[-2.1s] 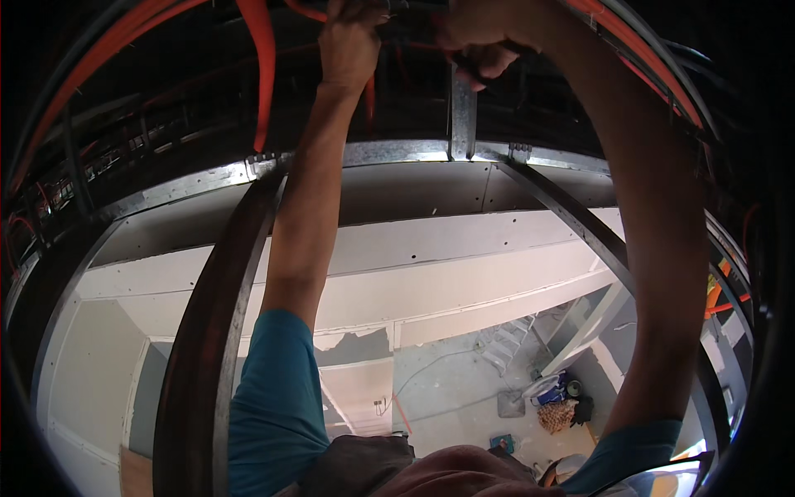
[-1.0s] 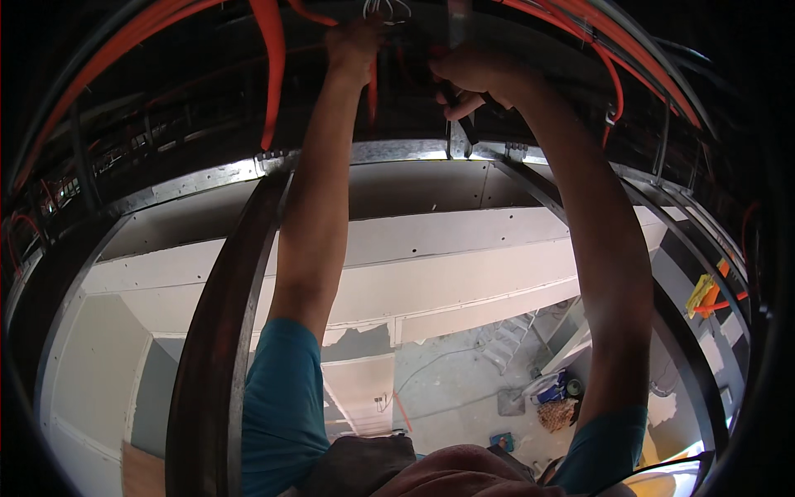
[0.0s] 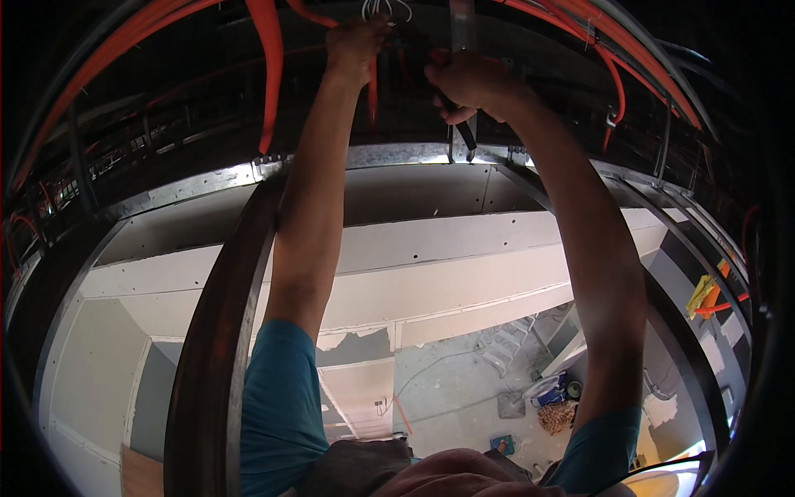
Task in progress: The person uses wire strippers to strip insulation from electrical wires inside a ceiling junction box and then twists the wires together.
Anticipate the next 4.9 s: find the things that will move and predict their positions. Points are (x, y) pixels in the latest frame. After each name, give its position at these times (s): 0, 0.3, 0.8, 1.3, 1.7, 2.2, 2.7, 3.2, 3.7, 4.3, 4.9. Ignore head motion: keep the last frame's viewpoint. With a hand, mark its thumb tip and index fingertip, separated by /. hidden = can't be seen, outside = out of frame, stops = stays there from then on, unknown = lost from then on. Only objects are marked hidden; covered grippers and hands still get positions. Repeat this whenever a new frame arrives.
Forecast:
red and black wire strippers: (435, 68) (434, 69) (437, 67) (445, 24) (463, 39) (440, 81) (420, 60) (408, 54) stops
bunch of white electrical wires: (384, 11) (384, 10) (383, 12) (377, 16) (379, 12) (381, 7) outside outside stops
left hand: (389, 15)/(384, 24) (387, 15)/(383, 24) (389, 16)/(385, 23) (387, 22)/(380, 21) (386, 26)/(376, 32) (382, 30)/(385, 17) (391, 9)/(398, 2) outside outside outside outside
right hand: (422, 70)/(433, 80) (421, 71)/(430, 77) (424, 61)/(436, 80) (410, 26)/(435, 39) (434, 36)/(453, 52) (428, 79)/(421, 82) (406, 63)/(406, 63) (395, 55)/(395, 56) (390, 48)/(394, 47) (392, 50)/(398, 50) (394, 49)/(403, 50)

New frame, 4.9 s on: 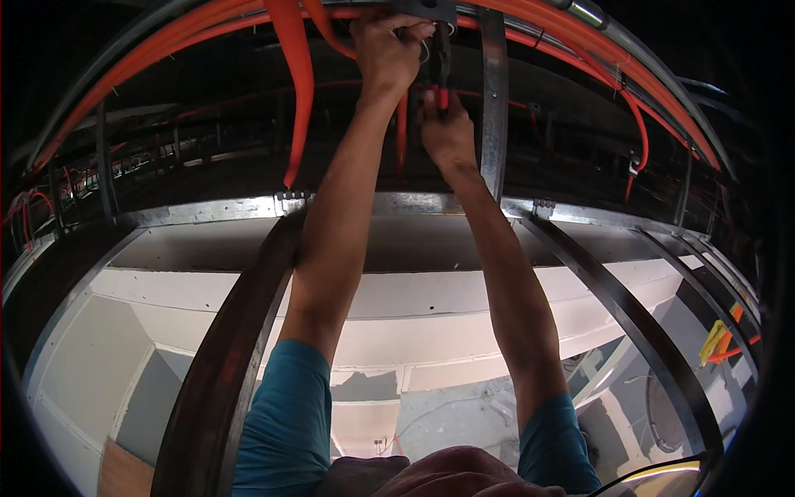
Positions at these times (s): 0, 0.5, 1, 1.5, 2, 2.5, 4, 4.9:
red and black wire strippers: (442, 93) (456, 97) (465, 120) (488, 91) (487, 98) (459, 119) (442, 99) (441, 90)
left hand: (418, 31)/(425, 28) (408, 29)/(412, 29) (404, 43)/(395, 49) (418, 61)/(419, 63) (415, 55)/(419, 58) (427, 44)/(427, 37) (427, 33)/(427, 29) (423, 31)/(423, 29)
right hand: (426, 92)/(434, 93) (434, 105)/(447, 118) (451, 116)/(459, 138) (462, 86)/(473, 115) (479, 88)/(492, 106) (447, 120)/(458, 120) (425, 97)/(431, 89) (426, 87)/(437, 77)

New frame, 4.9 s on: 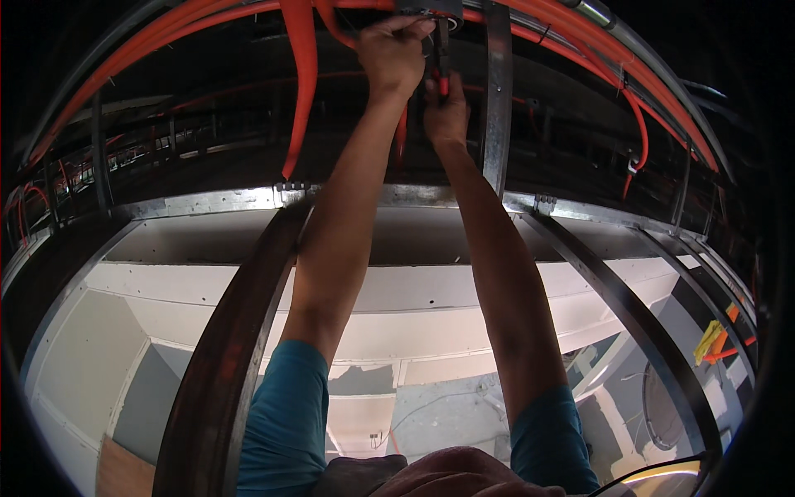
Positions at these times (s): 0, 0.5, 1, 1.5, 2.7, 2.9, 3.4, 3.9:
red and black wire strippers: (442, 83) (443, 84) (447, 92) (470, 95) (492, 112) (467, 130) (464, 95) (442, 95)
bunch of white electrical wires: (432, 26) (431, 26) (429, 28) (419, 37) (417, 43) (429, 33) (433, 29) (435, 27)
left hand: (427, 23)/(427, 22) (424, 25)/(427, 23) (420, 28)/(420, 23) (410, 31)/(405, 40) (415, 58)/(418, 49) (426, 47)/(430, 38) (422, 24)/(422, 16) (429, 23)/(425, 20)
right hand: (427, 80)/(439, 70) (428, 81)/(438, 72) (431, 94)/(444, 91) (452, 105)/(463, 122) (476, 112)/(487, 129) (454, 130)/(464, 138) (454, 96)/(456, 102) (428, 93)/(436, 91)

